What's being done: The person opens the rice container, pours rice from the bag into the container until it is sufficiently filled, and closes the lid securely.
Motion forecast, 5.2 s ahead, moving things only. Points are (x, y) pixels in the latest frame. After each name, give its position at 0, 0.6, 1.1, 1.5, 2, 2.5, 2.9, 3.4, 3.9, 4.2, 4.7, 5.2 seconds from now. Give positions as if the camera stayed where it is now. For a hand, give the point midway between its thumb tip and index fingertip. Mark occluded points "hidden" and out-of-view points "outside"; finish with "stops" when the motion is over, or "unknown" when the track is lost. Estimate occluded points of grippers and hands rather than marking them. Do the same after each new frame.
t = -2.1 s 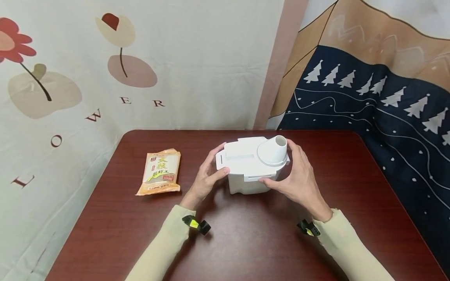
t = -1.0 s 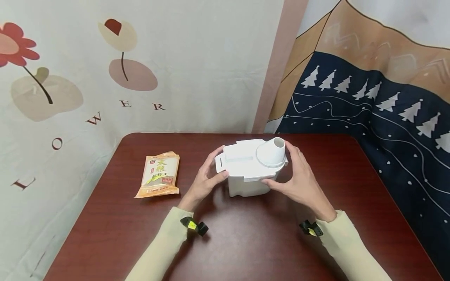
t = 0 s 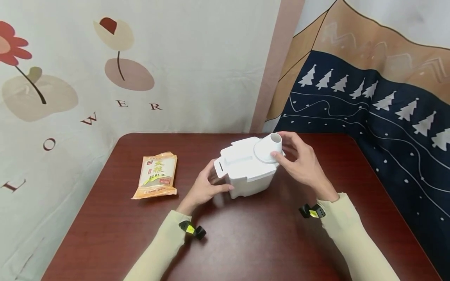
left hand: (224, 175) (227, 179) (224, 176) (228, 184) (231, 178) (232, 174) stops
right hand: (268, 144) (266, 140) (267, 142) (266, 138) (266, 142) (266, 150) (261, 145) (261, 148) (260, 152) (256, 150) (253, 160) (248, 175)

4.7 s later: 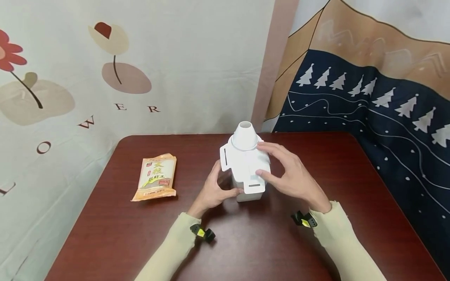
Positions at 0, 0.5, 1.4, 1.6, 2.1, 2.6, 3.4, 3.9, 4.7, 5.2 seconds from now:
left hand: (232, 174) (231, 174) (231, 175) (232, 175) (232, 176) (232, 175) (227, 168) (227, 165) (228, 165) (225, 160)
right hand: (251, 160) (246, 176) (247, 175) (248, 176) (247, 176) (248, 175) (248, 169) (247, 169) (254, 164) (256, 167)

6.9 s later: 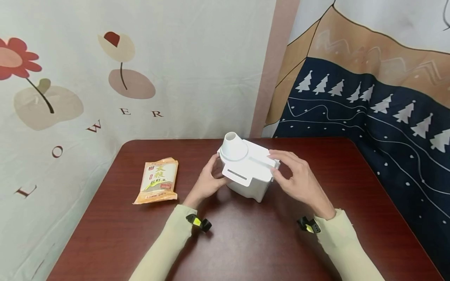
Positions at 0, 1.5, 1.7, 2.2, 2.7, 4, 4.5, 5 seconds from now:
right hand: (264, 164) (269, 154) (269, 153) (264, 159) (251, 173) (244, 179) stops

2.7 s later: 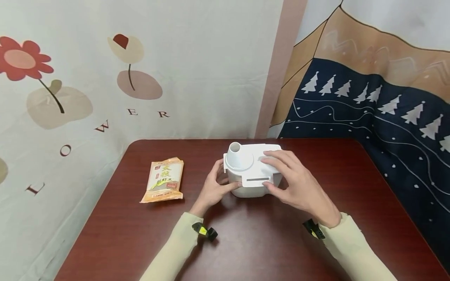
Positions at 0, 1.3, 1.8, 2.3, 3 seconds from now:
right hand: (257, 173) (250, 180) (251, 178) stops

